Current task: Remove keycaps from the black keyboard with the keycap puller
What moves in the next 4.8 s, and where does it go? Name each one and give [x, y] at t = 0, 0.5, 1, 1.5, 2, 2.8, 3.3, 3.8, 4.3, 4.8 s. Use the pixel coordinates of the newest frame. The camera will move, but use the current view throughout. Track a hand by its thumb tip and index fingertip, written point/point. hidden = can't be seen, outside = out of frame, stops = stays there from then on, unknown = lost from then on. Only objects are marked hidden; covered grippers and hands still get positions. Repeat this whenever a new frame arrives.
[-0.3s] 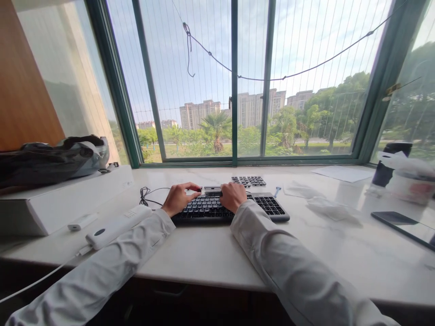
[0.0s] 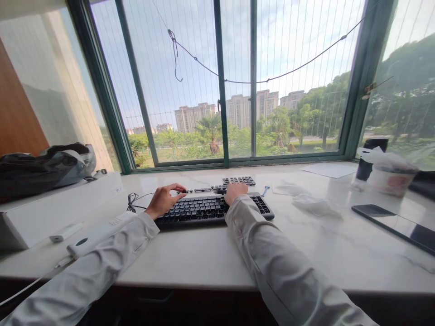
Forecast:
small black keycap: [186, 193] [203, 180] [207, 187] [208, 187] hidden hidden hidden hidden hidden hidden
left hand: [187, 194]/[186, 191] [206, 180]/[203, 179] [209, 186]/[207, 185] [210, 187]/[207, 186] [212, 183]/[209, 182] [214, 186]/[211, 185] [217, 188]/[215, 185] stops

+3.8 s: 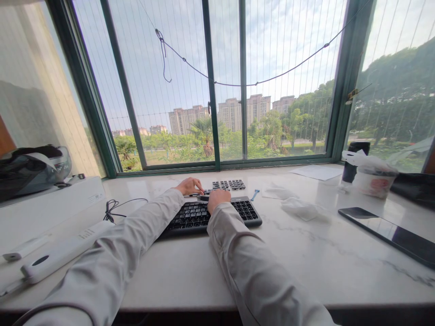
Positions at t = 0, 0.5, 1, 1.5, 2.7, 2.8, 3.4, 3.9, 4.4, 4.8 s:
black metal keycap puller tool: [205, 198] [205, 198] [205, 198] [212, 198] [212, 198] [212, 197] [192, 189] [188, 187] [187, 193] [188, 191]
left hand: [205, 195]/[204, 192] [205, 195]/[204, 192] [204, 195]/[202, 192] [208, 195]/[207, 191] [198, 189]/[197, 189] [191, 195]/[189, 195] [173, 226]/[178, 219] stops
right hand: [213, 201]/[212, 200] [213, 200]/[212, 199] [213, 200]/[212, 200] [220, 201]/[220, 200] [219, 204]/[219, 201] [220, 203]/[220, 201] [193, 189]/[196, 189] [173, 189]/[180, 198] stops

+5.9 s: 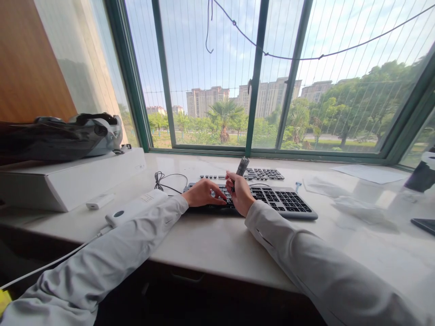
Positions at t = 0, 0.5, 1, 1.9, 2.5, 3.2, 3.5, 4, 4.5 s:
black metal keycap puller tool: [241, 169] [241, 171] [241, 172] [234, 176] [257, 160] [232, 191] [230, 189] [228, 188] [235, 181]
left hand: [226, 203]/[226, 199] [227, 203]/[226, 200] [226, 204]/[226, 200] [226, 204]/[224, 202] [225, 194]/[223, 191] [221, 182]/[222, 181] [224, 185]/[223, 180] [223, 186]/[224, 183] [220, 184]/[219, 181]
right hand: [226, 172]/[229, 178] [227, 175]/[229, 180] [226, 174]/[228, 180] [220, 176]/[226, 191] [243, 161]/[247, 176] [235, 189]/[230, 183] [234, 188]/[225, 180] [234, 187]/[227, 180] [244, 183]/[245, 183]

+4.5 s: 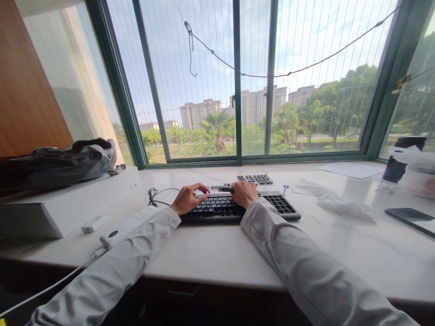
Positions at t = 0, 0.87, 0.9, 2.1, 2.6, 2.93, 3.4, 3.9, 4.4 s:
small black keycap: [207, 193] [211, 178] [213, 177] [220, 179] [221, 180] [222, 179] [219, 179] [219, 181] [220, 183]
left hand: [209, 194]/[208, 191] [214, 179]/[212, 177] [215, 179]/[213, 177] [222, 180]/[221, 180] [222, 182]/[221, 180] [222, 180]/[223, 180] [220, 180]/[221, 180] [221, 182]/[220, 180] [222, 183]/[218, 183]
right hand: [233, 190]/[235, 191] [242, 196]/[239, 191] stops

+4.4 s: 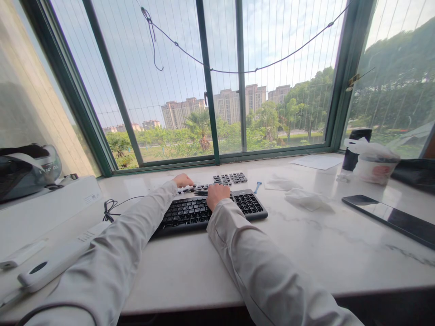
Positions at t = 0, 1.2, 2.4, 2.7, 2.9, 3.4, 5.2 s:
black metal keycap puller tool: [202, 193] [202, 192] [200, 189] [192, 187] [191, 181] [188, 189] [176, 188]
left hand: [196, 185]/[192, 186] [198, 187]/[194, 186] [164, 212]/[168, 208] [169, 219]/[174, 213] [171, 221]/[177, 215] [173, 219]/[177, 215] [171, 222]/[171, 219]
right hand: [212, 195]/[211, 193] [211, 195]/[210, 193] [209, 191]/[210, 191] [195, 187]/[195, 188] [181, 184]/[183, 191] [172, 186]/[175, 196] [162, 190]/[170, 204]

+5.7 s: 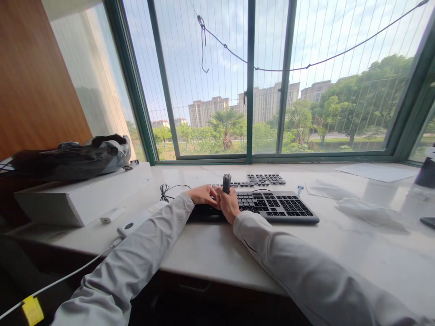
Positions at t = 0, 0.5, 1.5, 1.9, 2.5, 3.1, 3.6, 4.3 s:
black metal keycap puller tool: [229, 181] [230, 182] [226, 189] [236, 179] [242, 187] stops
small black keycap: hidden hidden [219, 188] [219, 187] [215, 187] [224, 177] [226, 181] [227, 182]
left hand: [220, 209]/[219, 205] [220, 205]/[219, 204] [218, 191]/[223, 186] [221, 188]/[219, 185] [217, 189]/[216, 186] [227, 180]/[224, 178] [228, 184]/[226, 181] [229, 182]/[227, 181]

